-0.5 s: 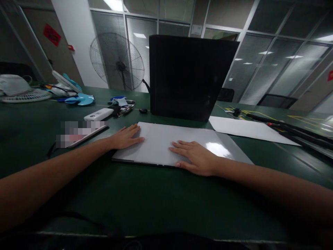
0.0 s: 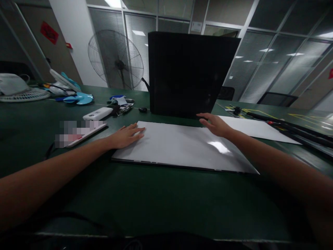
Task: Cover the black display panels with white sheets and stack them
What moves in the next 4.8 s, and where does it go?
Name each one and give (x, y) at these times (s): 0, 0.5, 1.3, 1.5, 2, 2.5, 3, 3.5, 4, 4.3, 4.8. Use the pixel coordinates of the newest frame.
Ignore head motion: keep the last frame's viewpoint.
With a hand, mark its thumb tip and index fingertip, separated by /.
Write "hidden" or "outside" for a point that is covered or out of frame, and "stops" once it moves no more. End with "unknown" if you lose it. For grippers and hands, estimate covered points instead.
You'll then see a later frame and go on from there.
matte translucent white sheet: (252, 128) (252, 128) (252, 128) (256, 129) (253, 130) (249, 147) (202, 146) (177, 145) stops
opaque white sheet: hidden hidden hidden hidden hidden (251, 130) (251, 130) (251, 130) (251, 130) (254, 130) (261, 138)
right hand: (200, 122)/(197, 117) (216, 128)/(218, 125) (222, 131)/(220, 126) (223, 128)/(221, 127) (219, 128)/(222, 128) (196, 137)/(199, 136) (182, 157)/(182, 147) (181, 170)/(169, 148) (219, 131)/(213, 124) (223, 128)/(222, 128) (214, 128)/(219, 127)

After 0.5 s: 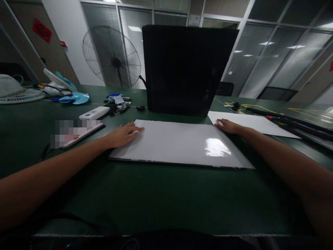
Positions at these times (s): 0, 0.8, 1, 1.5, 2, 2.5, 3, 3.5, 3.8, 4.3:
matte translucent white sheet: (252, 124) (252, 124) (254, 124) (251, 125) (247, 142) (199, 142) (175, 142) stops
opaque white sheet: hidden hidden hidden hidden (250, 125) (250, 125) (250, 125) (250, 125) (253, 125) (259, 132)
right hand: (215, 124)/(217, 121) (221, 127)/(219, 122) (222, 124)/(219, 123) (217, 124)/(221, 124) (194, 133)/(197, 133) (179, 154)/(179, 144) (178, 167)/(167, 146) (218, 127)/(212, 120) (221, 123)/(221, 124) (213, 124)/(218, 123)

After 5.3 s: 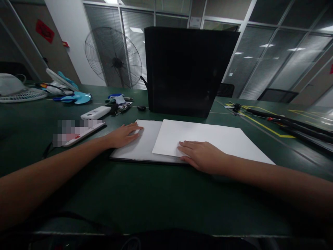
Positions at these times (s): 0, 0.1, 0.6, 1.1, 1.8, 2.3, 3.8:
opaque white sheet: (208, 141) (211, 140) (194, 143) (175, 143) (175, 142) (173, 142) (172, 127)
left hand: (140, 134)/(143, 128) (140, 134)/(143, 128) (141, 133)/(142, 125) (140, 135)/(142, 127) (134, 132)/(138, 126) (138, 134)/(138, 126) (129, 127)/(136, 121)
right hand: (183, 159)/(178, 148) (186, 157)/(179, 152) (177, 167)/(175, 161) (180, 152)/(177, 137) (201, 128)/(214, 134) (187, 149)/(184, 135) (197, 147)/(191, 146)

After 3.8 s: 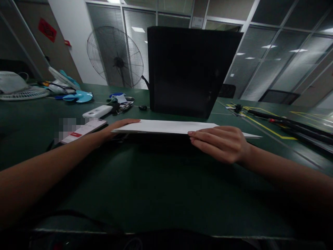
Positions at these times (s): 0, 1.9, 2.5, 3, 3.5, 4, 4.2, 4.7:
black display panel: (169, 137) (286, 149) (286, 168) (255, 165) (214, 159) (181, 142) stops
opaque white sheet: (177, 127) hidden (303, 150) (283, 140) (284, 139) (268, 135) (254, 137) (179, 138)
left hand: (131, 126)/(138, 121) (250, 115)/(257, 118) (238, 130)/(238, 132) (198, 154)/(212, 152) (158, 166)/(178, 159) (146, 161)/(164, 152) (144, 158)/(162, 149) (153, 152)/(165, 150)
right hand: (199, 147)/(193, 146) (309, 145)/(321, 148) (287, 153)/(271, 147) (269, 151)/(257, 144) (277, 146)/(277, 149) (279, 148)/(286, 153) (278, 155)/(283, 156) (203, 161)/(193, 157)

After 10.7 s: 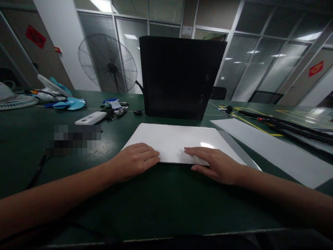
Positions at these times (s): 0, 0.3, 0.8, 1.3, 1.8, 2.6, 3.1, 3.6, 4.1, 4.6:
matte translucent white sheet: (268, 147) (268, 147) (268, 147) (268, 147) (268, 147) (268, 147) (268, 147) (269, 144) (265, 146) (182, 146)
glossy translucent sheet: (195, 146) (180, 144) (178, 144) (178, 143) (178, 143) (178, 144) (178, 144) (178, 145) (178, 145) hidden
left hand: (152, 161)/(159, 161) (150, 161)/(162, 159) (147, 158)/(149, 134) (148, 159)/(146, 137) (149, 160)/(145, 143) (147, 147)/(137, 135) (146, 147)/(140, 135) (146, 148)/(143, 135) (146, 147)/(143, 135) (144, 138)/(142, 129)
right hand: (194, 169)/(183, 152) (196, 161)/(185, 148) (213, 134)/(222, 136) (209, 137)/(216, 132) (209, 139)/(215, 131) (210, 138)/(217, 138) (208, 140)/(216, 140) (227, 132)/(231, 133) (225, 132)/(229, 135) (192, 175)/(182, 157)

